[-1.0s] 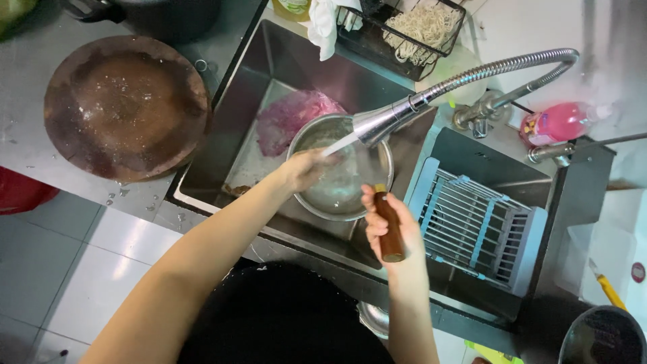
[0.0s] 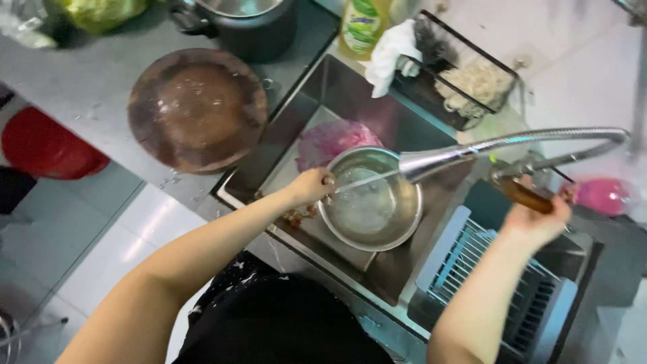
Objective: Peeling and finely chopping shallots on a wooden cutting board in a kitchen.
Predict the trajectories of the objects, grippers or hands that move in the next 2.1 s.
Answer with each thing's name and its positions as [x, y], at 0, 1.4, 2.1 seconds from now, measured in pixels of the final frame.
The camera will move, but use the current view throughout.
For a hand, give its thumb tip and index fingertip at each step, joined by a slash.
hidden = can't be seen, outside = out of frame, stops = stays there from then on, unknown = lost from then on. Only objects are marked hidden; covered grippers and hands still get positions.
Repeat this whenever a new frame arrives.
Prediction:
cleaver with wooden handle: [502, 182] [190, 116] [193, 139]
peeled shallots: [328, 182] [210, 100] hidden
thin metal faucet lever: [562, 175] [512, 162] [512, 162]
left hand: [332, 187]/[331, 180] [189, 155]/[202, 150] [173, 166]/[182, 174]
right hand: [558, 199]/[563, 182] [230, 140]/[221, 127] [244, 109]/[238, 99]

